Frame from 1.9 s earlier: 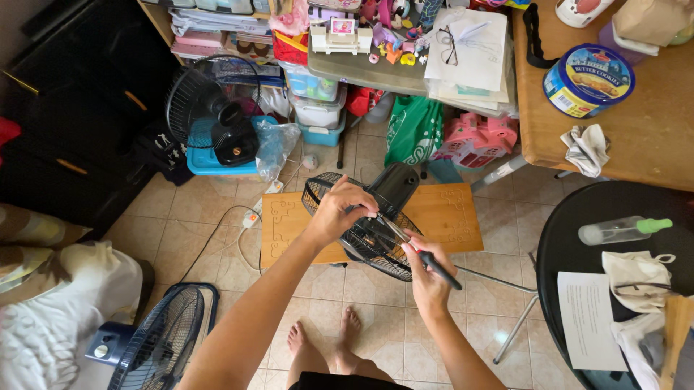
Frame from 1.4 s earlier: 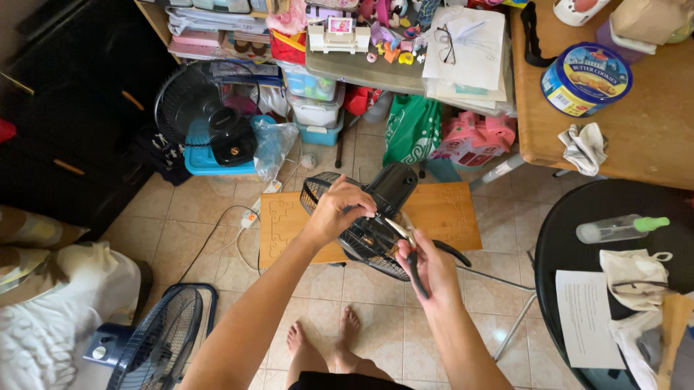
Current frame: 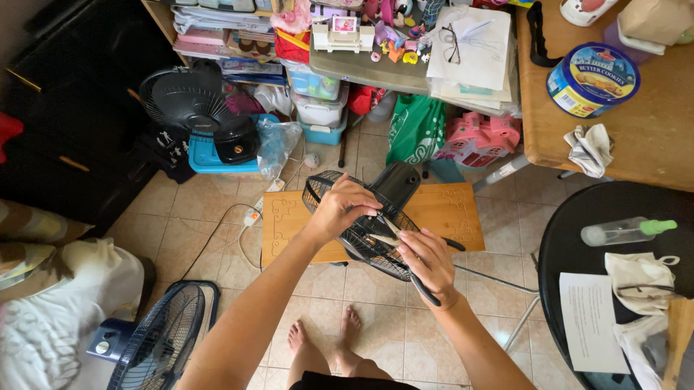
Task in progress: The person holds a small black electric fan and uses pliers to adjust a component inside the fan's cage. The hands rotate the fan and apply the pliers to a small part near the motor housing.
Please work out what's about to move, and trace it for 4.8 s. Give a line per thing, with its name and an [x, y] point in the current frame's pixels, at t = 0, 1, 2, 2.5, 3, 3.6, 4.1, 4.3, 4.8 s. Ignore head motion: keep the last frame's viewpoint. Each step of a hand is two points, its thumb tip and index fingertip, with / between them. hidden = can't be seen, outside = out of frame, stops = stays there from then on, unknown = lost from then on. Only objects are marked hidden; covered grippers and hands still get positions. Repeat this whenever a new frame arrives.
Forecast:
right hand: [401, 251]/[401, 245] [418, 235]/[412, 240] [402, 252]/[404, 248] [400, 249]/[410, 245] [408, 245]/[415, 240] stops

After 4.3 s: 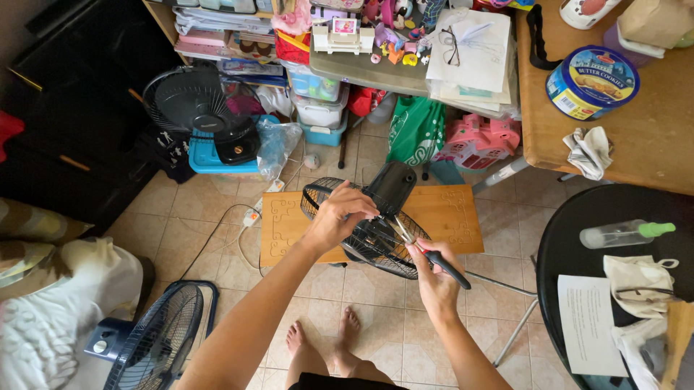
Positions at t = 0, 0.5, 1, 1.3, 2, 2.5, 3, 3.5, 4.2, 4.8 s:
right hand: [412, 249]/[418, 246] [412, 249]/[418, 246] [412, 247]/[417, 242] [418, 236]/[412, 239] [406, 254]/[415, 251] [407, 252]/[415, 251] [416, 237]/[413, 242] [405, 254]/[416, 252] [415, 244]/[414, 241] [422, 242]/[417, 243]

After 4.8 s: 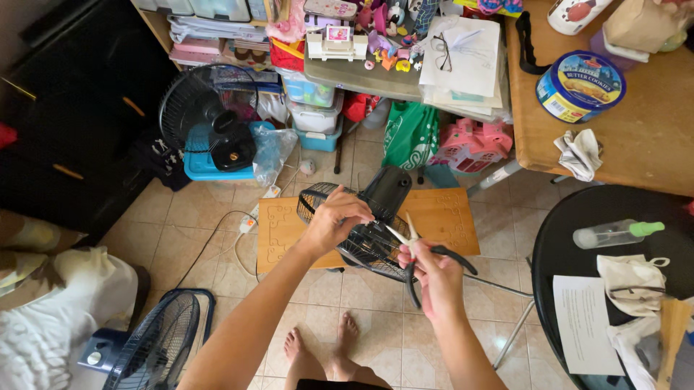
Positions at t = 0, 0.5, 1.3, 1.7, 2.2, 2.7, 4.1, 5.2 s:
right hand: [418, 245]/[413, 245] [410, 249]/[414, 243] [420, 245]/[414, 248] [404, 253]/[411, 248] [406, 249]/[412, 243] [419, 248]/[422, 247] [403, 254]/[410, 251] [420, 249]/[421, 245]

